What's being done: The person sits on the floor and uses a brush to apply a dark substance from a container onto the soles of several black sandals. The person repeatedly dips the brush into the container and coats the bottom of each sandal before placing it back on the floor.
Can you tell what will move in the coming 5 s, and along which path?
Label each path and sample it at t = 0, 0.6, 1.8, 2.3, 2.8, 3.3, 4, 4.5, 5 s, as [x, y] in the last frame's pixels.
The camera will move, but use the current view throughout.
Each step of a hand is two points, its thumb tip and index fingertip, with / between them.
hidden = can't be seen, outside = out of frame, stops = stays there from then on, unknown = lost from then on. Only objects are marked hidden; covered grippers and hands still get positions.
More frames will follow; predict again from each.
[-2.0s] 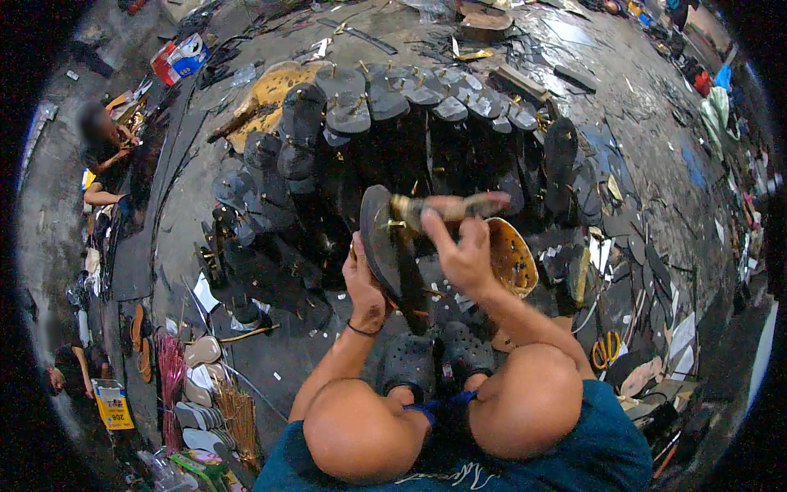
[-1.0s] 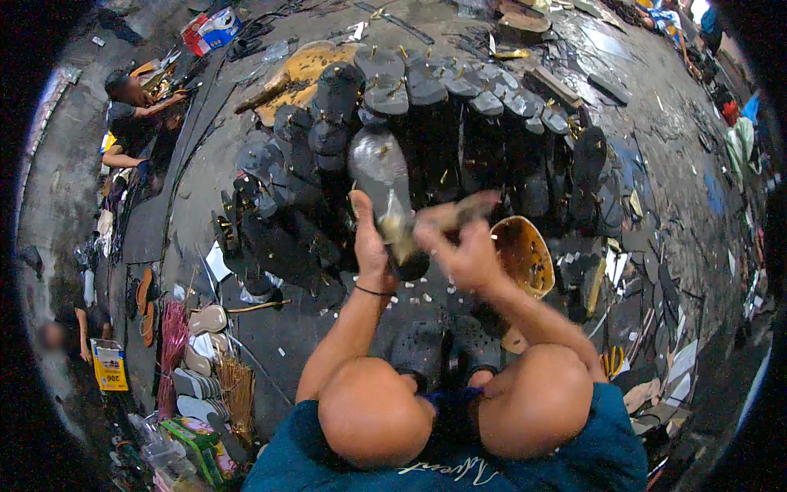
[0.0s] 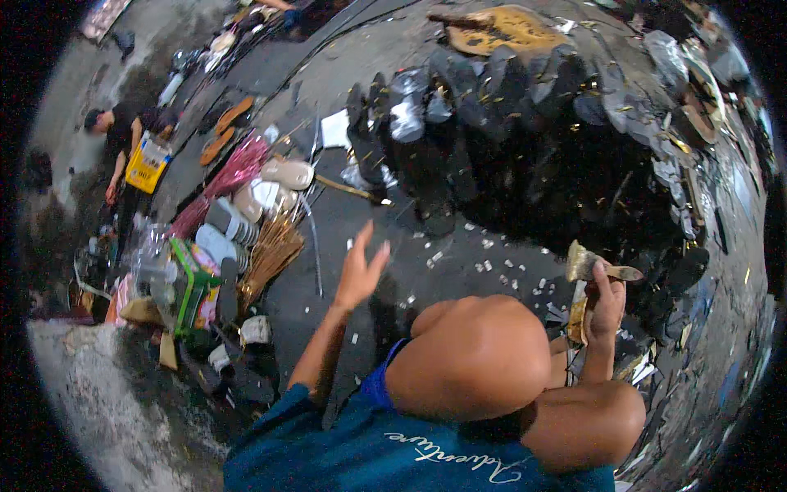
wooden-handled glue brush: [600, 267] [545, 230] [620, 309] [603, 298] [602, 342] [593, 246] [596, 243] [602, 222] [614, 222]
black sandal with gold straps: hidden hidden [311, 207] [371, 186] [491, 264] [528, 244] [489, 271] [535, 173] [524, 159]
left hand: [377, 227]/[368, 210] [279, 372]/[243, 375] [316, 213]/[315, 203] [377, 201]/[373, 203] [506, 272]/[508, 255] [534, 205]/[553, 209] [501, 218]/[527, 243] [533, 157]/[560, 180] [511, 154]/[544, 176]
right hand: [597, 264]/[591, 258] [548, 232]/[545, 230] [621, 310]/[624, 308] [602, 303]/[612, 303] [594, 340]/[595, 333] [584, 240]/[588, 232] [603, 239]/[591, 230] [571, 223]/[575, 219] [586, 216]/[587, 211]

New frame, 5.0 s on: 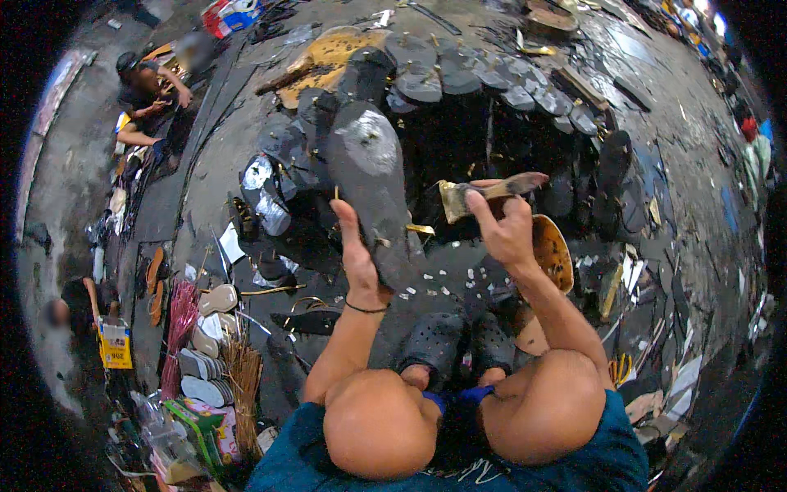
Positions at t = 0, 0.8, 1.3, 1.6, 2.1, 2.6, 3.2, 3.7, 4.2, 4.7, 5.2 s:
wooden-handled glue brush: [489, 192] [545, 240] [566, 273] [481, 208] [489, 222] [496, 216] [464, 198] [467, 216] [551, 248] [567, 308] [521, 246]
black sandal with gold straps: [371, 191] [320, 191] [285, 192] stops
black sandal with gold straps: [306, 322] [328, 326] [400, 298] [444, 250] [448, 257] [416, 296] [402, 200] [331, 171] [301, 154] stops
black sandal with gold straps: [288, 367] [288, 367] [288, 367] [288, 367] [288, 367] [288, 367] [288, 367] [288, 367] [288, 367] [419, 296] [436, 289]
left hand: [347, 202]/[395, 195] [310, 331]/[302, 304] [422, 295]/[412, 272] [401, 219]/[429, 216] [417, 219]/[436, 211] [399, 276]/[432, 280] [374, 194]/[416, 195] [298, 161]/[341, 151] [302, 348]/[272, 330] [422, 338]/[418, 312] [438, 246]/[444, 241]
right hand: [453, 208]/[455, 200] [545, 245]/[556, 242] [551, 282]/[549, 271] [470, 218]/[475, 204] [477, 219]/[482, 206] [492, 214]/[484, 208] [440, 230]/[441, 214] [446, 227]/[443, 215] [548, 247]/[559, 241] [556, 325]/[566, 316] [511, 254]/[512, 242]

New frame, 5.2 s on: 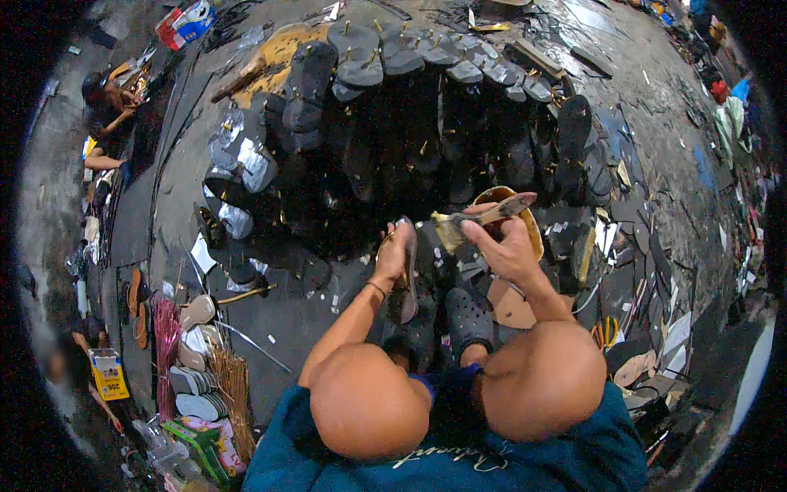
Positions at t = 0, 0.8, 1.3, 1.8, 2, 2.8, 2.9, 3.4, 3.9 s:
wooden-handled glue brush: [483, 218] [460, 176] [493, 198] [481, 217] [434, 218] [436, 186] [449, 169] [515, 223] [603, 279]
black sandal with gold straps: [405, 271] [413, 235] [417, 305] [408, 282] [371, 202] [344, 170] [329, 177] hidden hidden
left hand: [404, 229]/[410, 224] [372, 208]/[393, 201] [383, 303]/[396, 297] [394, 276]/[390, 273] [357, 219]/[371, 203] [311, 181]/[358, 167] [317, 182]/[357, 169] [267, 161]/[270, 149] [419, 239]/[419, 220]
right hand: [474, 227]/[474, 215] [435, 192]/[438, 182] [498, 190]/[485, 191] [479, 213]/[474, 214] [425, 223]/[423, 217] [416, 198]/[417, 194] [416, 187]/[416, 182] [508, 224]/[505, 218] [596, 271]/[591, 279]

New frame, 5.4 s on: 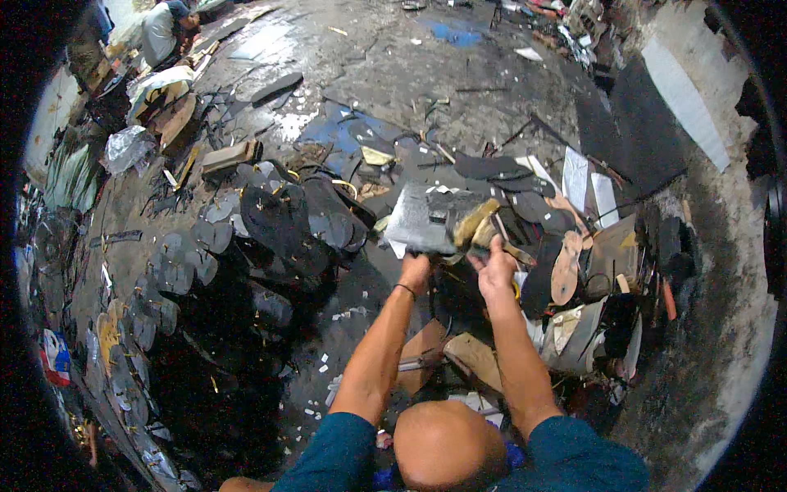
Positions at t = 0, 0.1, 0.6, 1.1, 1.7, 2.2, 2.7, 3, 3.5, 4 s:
wooden-handled glue brush: [499, 234] [505, 258] [539, 275] [423, 206] stops
glue-stained dark cover sheet: [439, 220] [447, 228] [446, 228] [441, 229] [454, 228] [460, 229] [453, 231] [452, 229] [453, 228] [461, 225]
left hand: [434, 258]/[426, 245] [432, 259]/[431, 253] [439, 243]/[418, 244] [432, 242]/[406, 242] [438, 246]/[411, 248] [434, 244]/[411, 246] [434, 243]/[407, 243] [429, 239]/[404, 240] [439, 238]/[414, 239] [425, 252]/[418, 242]
right hand: [504, 235]/[496, 238] [494, 249]/[489, 255] [531, 265]/[527, 264] [466, 201]/[471, 191] [473, 256]/[483, 228] [511, 213]/[526, 205] [492, 234]/[515, 220] [509, 228]/[531, 212] [492, 238]/[513, 224] [466, 243]/[474, 225]

